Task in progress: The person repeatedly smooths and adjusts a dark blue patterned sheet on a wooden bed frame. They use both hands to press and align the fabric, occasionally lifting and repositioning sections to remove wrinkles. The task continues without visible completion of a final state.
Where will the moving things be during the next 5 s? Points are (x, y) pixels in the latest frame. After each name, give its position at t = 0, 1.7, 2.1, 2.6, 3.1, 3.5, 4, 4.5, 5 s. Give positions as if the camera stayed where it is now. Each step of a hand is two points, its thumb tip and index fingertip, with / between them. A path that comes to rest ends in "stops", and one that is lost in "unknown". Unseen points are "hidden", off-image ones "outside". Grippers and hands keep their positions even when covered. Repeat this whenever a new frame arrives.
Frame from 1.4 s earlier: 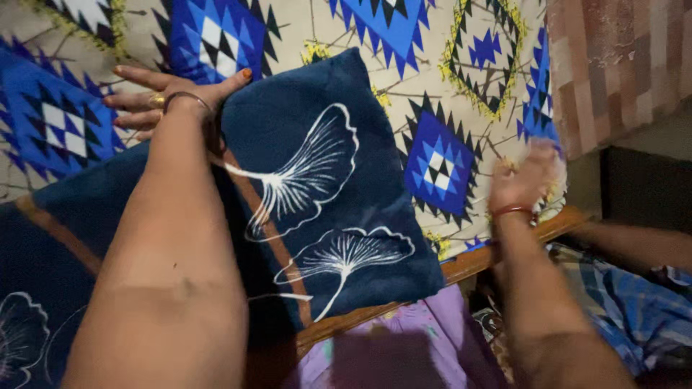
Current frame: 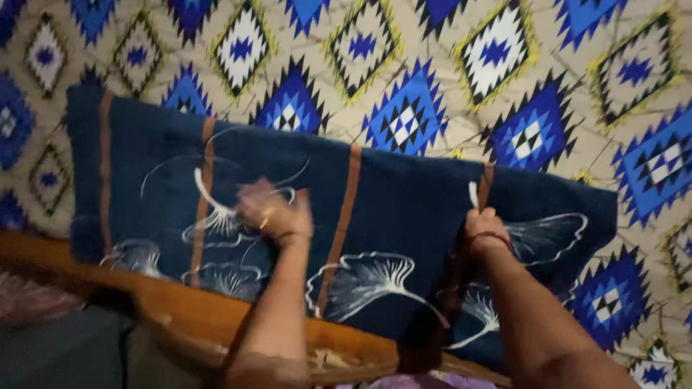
dark blue leaf-print blanket: (330, 221) (305, 206) stops
left hand: (304, 192)/(260, 185) (364, 93)/(341, 59) (358, 93)/(336, 58) (353, 88)/(334, 56) (362, 94)/(344, 60) (184, 56)/(152, 24) (331, 71)/(347, 26) (125, 32)/(79, 26) (224, 109)/(157, 65)
right hand: (466, 228)/(474, 215) outside outside (370, 83)/(383, 57) (372, 99)/(379, 76) (373, 93)/(384, 70) (372, 96)/(382, 71) (373, 99)/(384, 74) (380, 102)/(389, 80)

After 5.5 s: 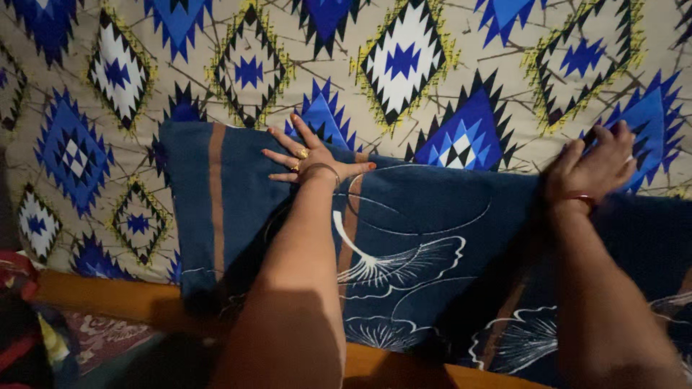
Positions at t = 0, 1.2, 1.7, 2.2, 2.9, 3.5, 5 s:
left hand: (373, 166)/(289, 114) (119, 54)/(93, 27) (191, 41)/outside outside (24, 168)/(6, 185) (90, 210)/(65, 212) (359, 73)/(313, 42)
right hand: (576, 149)/(598, 131) (353, 124)/(366, 107) (346, 125)/(360, 106) (343, 134)/(359, 112) (350, 126)/(366, 109) (334, 122)/(349, 101) (521, 176)/(559, 144)

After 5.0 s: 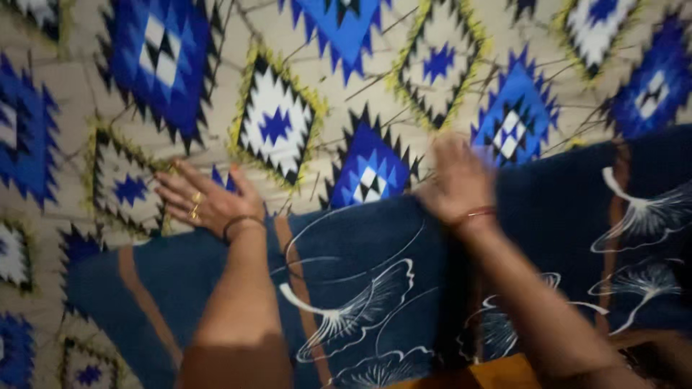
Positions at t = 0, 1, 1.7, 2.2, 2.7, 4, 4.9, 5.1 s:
dark blue leaf-print blanket: (416, 286) (416, 286) (441, 298) (479, 313) (424, 263) stops
beige bedsheet with blue diamonds: (335, 119) (335, 119) (335, 119) (335, 119) (335, 119) outside outside outside
left hand: (235, 164)/(171, 158) (236, 158)/(175, 147) (214, 329)/(206, 295) outside outside outside outside outside/(403, 384)

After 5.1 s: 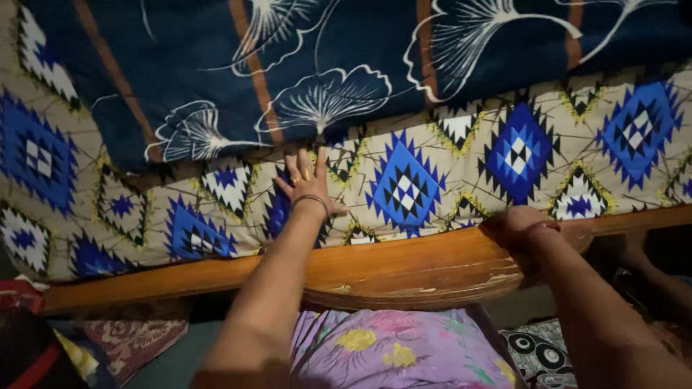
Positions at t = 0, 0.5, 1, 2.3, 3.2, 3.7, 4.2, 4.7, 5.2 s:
beige bedsheet with blue diamonds: (362, 189) (368, 185) (367, 183) (364, 182) (365, 182) (351, 183) (287, 197) (242, 205) (259, 198)
left hand: (343, 210)/(321, 153) (354, 215)/(324, 146) (353, 217)/(322, 147) (353, 214)/(321, 145) (349, 212)/(317, 144) (342, 216)/(314, 150) (308, 211)/(291, 172) (67, 305)/(64, 336) (58, 314)/(75, 322)
right hand: (479, 229)/(487, 223) (558, 204)/(562, 199) (554, 217)/(560, 214) (567, 211)/(573, 210) (516, 227)/(517, 224) (416, 217)/(425, 207) (334, 205)/(339, 194) (357, 192)/(361, 163) (354, 198)/(368, 161)

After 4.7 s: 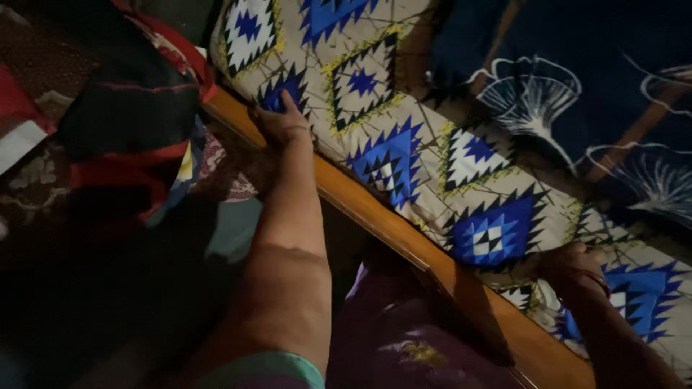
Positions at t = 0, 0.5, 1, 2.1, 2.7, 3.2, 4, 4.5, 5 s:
dark blue leaf-print blanket: (584, 108) (584, 108) (584, 108) (584, 108) outside outside outside stops
beige bedsheet with blue diamonds: (422, 151) (434, 158) (444, 177) outside stops
left hand: (287, 87)/(253, 100) (266, 81)/(260, 95) (289, 94)/(266, 102) (639, 283)/(606, 190) (640, 273)/(609, 184) (632, 255)/(606, 167) (635, 240)/(598, 154) (621, 241)/(583, 157) outside
right hand: (540, 267)/(570, 253) (541, 272)/(587, 264) (550, 275)/(585, 269) (564, 278)/(582, 269) outside outside outside outside outside

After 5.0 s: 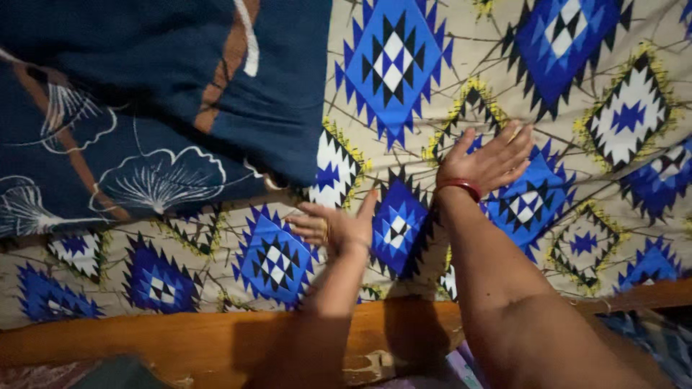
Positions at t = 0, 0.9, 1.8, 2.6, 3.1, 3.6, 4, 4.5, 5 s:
beige bedsheet with blue diamonds: (411, 178) (411, 178) (411, 178) (411, 178) (398, 176) (401, 180) (395, 174) (401, 177) (405, 177)
left hand: (375, 189)/(293, 205) (348, 135)/(269, 157) (346, 137)/(268, 163) (349, 138)/(284, 128) (420, 245)/(410, 231) (417, 227)/(414, 227) (416, 226)/(413, 228) (415, 218)/(422, 206) (434, 207)/(426, 201)
right hand: (472, 130)/(519, 123) (480, 139)/(483, 137) (468, 165)/(472, 137) (468, 152)/(473, 124) (520, 236)/(512, 217) (532, 212)/(534, 203) (521, 243)/(518, 220) (546, 176)/(555, 170) (504, 221)/(495, 211)

